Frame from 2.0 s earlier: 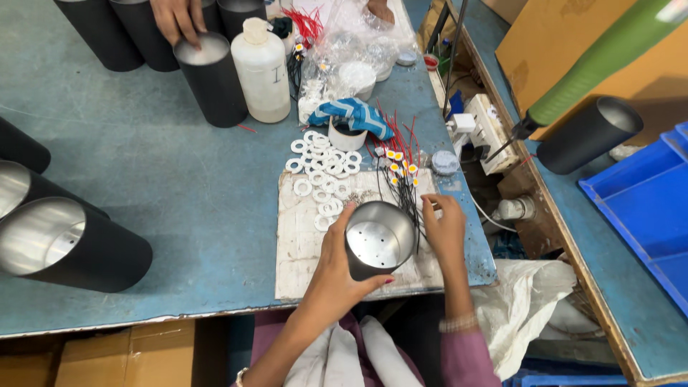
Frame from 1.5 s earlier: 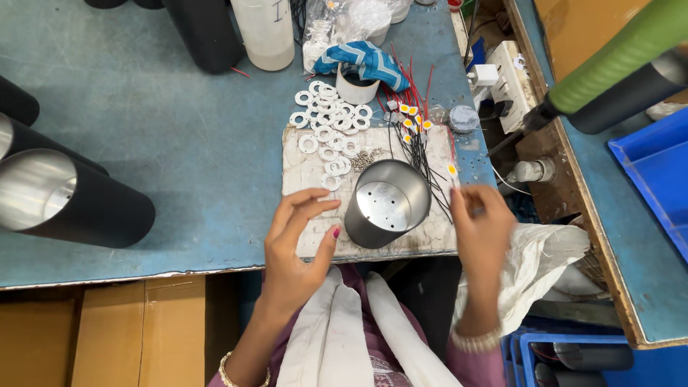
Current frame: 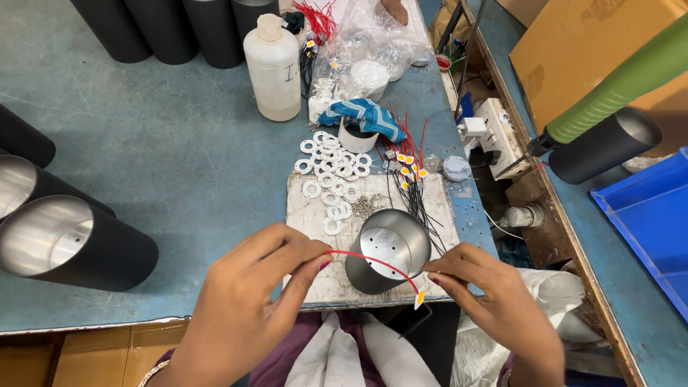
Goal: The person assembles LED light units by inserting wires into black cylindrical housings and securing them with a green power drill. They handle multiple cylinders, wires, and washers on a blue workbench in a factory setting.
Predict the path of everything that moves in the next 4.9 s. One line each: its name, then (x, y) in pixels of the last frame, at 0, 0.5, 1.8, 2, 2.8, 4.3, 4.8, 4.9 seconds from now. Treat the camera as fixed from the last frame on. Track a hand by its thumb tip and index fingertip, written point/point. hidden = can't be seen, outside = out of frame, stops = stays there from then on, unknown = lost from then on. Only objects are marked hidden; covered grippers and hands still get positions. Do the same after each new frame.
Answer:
black cylindrical housing: (388, 250) (388, 250) (403, 279) (403, 278) (398, 282) (397, 293) (396, 298) (395, 299)
LED chip with red and black wires: (419, 298) (470, 254) (411, 302) (413, 301) (407, 307) (408, 300) (409, 310) (403, 310)
left hand: (321, 264)/(323, 251) (346, 245)/(344, 233) (376, 255)/(375, 257) (376, 255)/(375, 256) (372, 286)/(376, 279) (380, 285)/(382, 276) (367, 301)/(367, 299) (368, 295)/(369, 290)
right hand: (439, 283)/(435, 268) (490, 272)/(485, 262) (444, 281)/(443, 268) (447, 281)/(445, 268) (419, 274)/(415, 259) (414, 283)/(415, 275) (416, 291)/(414, 281) (416, 292)/(413, 281)

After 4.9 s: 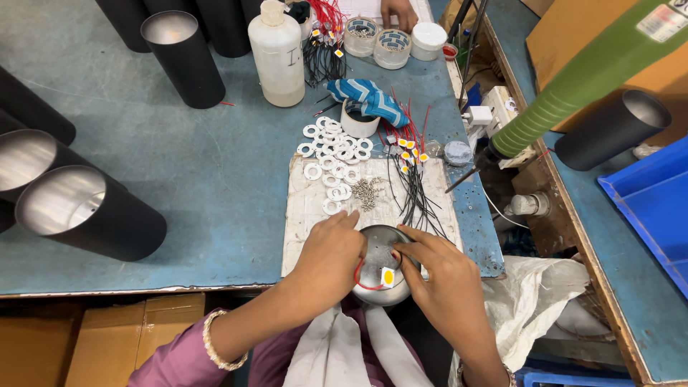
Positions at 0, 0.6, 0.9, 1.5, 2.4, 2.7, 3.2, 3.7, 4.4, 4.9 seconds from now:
black cylindrical housing: (381, 266) (384, 258) (383, 257) (387, 254) (388, 253) (388, 258) (347, 259) (329, 250) (318, 245) (346, 248)
LED chip with red and black wires: (388, 277) (396, 258) (396, 256) (399, 244) (388, 252) (381, 249) (343, 245) (327, 242) (316, 238) (350, 230)
left hand: (356, 264)/(357, 259) (349, 270)/(352, 256) (370, 244)/(374, 238) (366, 235)/(374, 229) (358, 252)/(366, 248) (354, 258)/(358, 250) (323, 249)/(327, 243) (307, 247)/(313, 241) (301, 249)/(302, 236) (340, 235)/(343, 224)
right hand: (400, 258)/(398, 248) (404, 252)/(404, 245) (402, 249)/(402, 240) (408, 246)/(406, 236) (402, 245)/(403, 236) (402, 251)/(405, 251) (362, 256)/(369, 258) (349, 249)/(359, 250) (344, 245)/(355, 249) (360, 241)/(368, 240)

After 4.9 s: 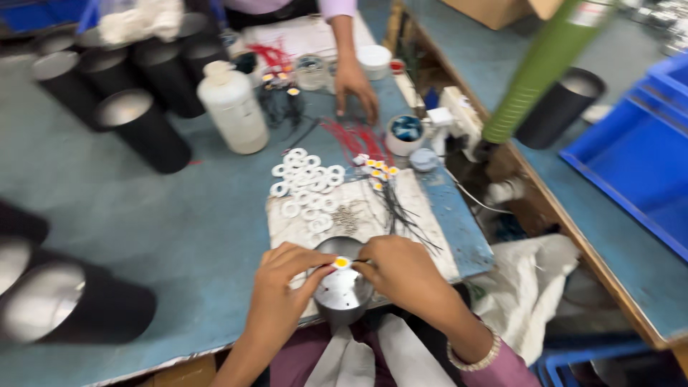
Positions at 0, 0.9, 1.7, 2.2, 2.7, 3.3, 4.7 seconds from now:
black cylindrical housing: (342, 282) (344, 278) (354, 270) (351, 275) (348, 276) (342, 274) (346, 279)
LED chip with red and black wires: (342, 262) (339, 254) (350, 245) (346, 252) stops
left hand: (332, 271)/(333, 258) (329, 266)/(331, 263) (343, 259)/(344, 254) (337, 266)/(338, 262) stops
right hand: (355, 271)/(363, 267) (366, 316)/(358, 227) unknown

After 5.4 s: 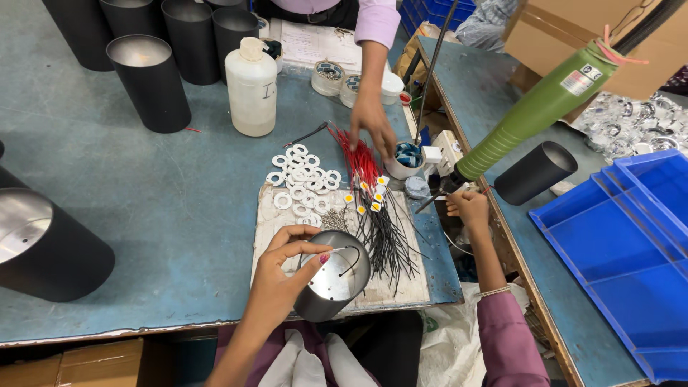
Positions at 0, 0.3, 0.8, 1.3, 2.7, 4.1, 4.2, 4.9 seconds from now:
LED chip with red and black wires: (338, 249) (338, 249) (339, 247) (340, 246) (339, 239) stops
small white paste applicator stick: (438, 189) (438, 189) (430, 196) (436, 186) (356, 241) (355, 241) (354, 239) (363, 231)
left hand: (324, 260)/(329, 250) (324, 257)/(331, 249) (329, 256)/(331, 249) (329, 255)/(331, 251) (327, 243)/(328, 253) (324, 237)/(336, 244) stops
right hand: (446, 187)/(443, 192) (452, 189)/(448, 185) (442, 192)/(438, 194) (450, 189)/(444, 185) (371, 255)/(375, 246) (373, 251)/(374, 241) (372, 248)/(373, 238) (384, 238)/(386, 227)

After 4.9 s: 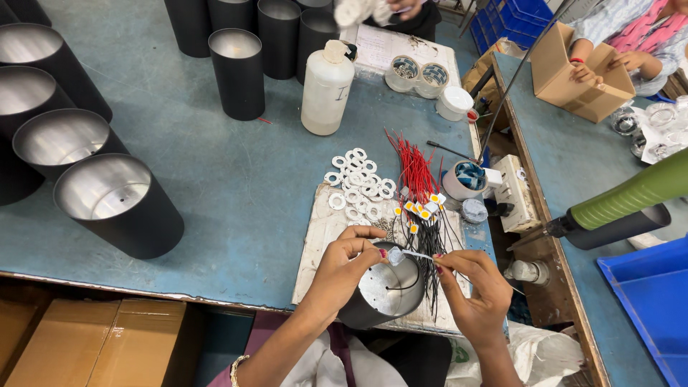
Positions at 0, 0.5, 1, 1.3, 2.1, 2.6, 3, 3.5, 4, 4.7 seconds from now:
black cylindrical housing: (383, 286) (382, 288) (384, 289) (384, 290) (370, 294) (371, 295) (370, 294) (382, 288) stops
LED chip with red and black wires: (396, 256) (394, 256) (394, 256) (395, 257) (379, 261) (379, 261) (380, 261) (389, 262) (393, 263) (391, 271)
small white paste applicator stick: (418, 255) (409, 265) (414, 261) (418, 257) (638, 310) (495, 224) hidden hidden hidden hidden
left hand: (381, 255)/(382, 268) (380, 257)/(382, 269) (379, 258)/(384, 268) (379, 259)/(382, 270) (361, 263)/(366, 275) (362, 263)/(366, 273) (363, 264)/(365, 274) (373, 266)/(368, 277) (379, 267)/(375, 276) (374, 275)/(380, 265)
right hand: (439, 267)/(444, 256) (428, 285)/(431, 279) (434, 274)/(431, 265) (442, 268)/(435, 262) (660, 343)/(646, 335) (506, 225)/(511, 221) (493, 239)/(504, 231) (350, 341)/(358, 310) (329, 301)/(336, 276) (412, 284)/(410, 270)

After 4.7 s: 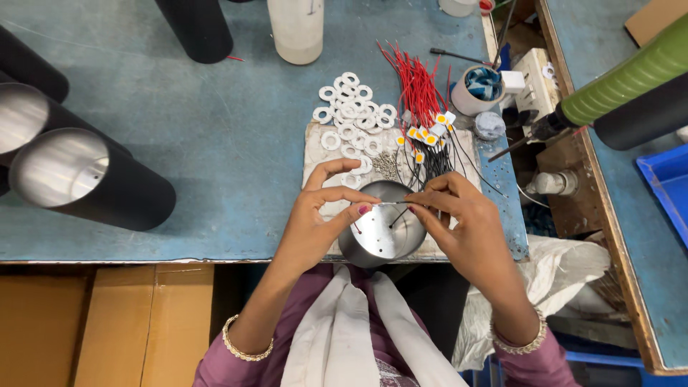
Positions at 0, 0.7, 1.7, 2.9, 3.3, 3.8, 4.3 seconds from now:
black cylindrical housing: (382, 225) (383, 226) (386, 245) (380, 231) stops
LED chip with red and black wires: (389, 203) (409, 213) (383, 240) (379, 228) (380, 227) (384, 237) hidden
left hand: (370, 209)/(376, 198) (382, 223)/(390, 214) (366, 251)/(378, 242) (382, 239)/(375, 214) (379, 233)/(372, 215) (376, 240)/(372, 226) (372, 235)/(369, 217)
right hand: (414, 212)/(411, 198) (416, 216)/(409, 204) (401, 247)/(396, 240) (399, 231)/(396, 226) (435, 260)/(402, 237) (422, 262)/(396, 242) (410, 267)/(404, 253)

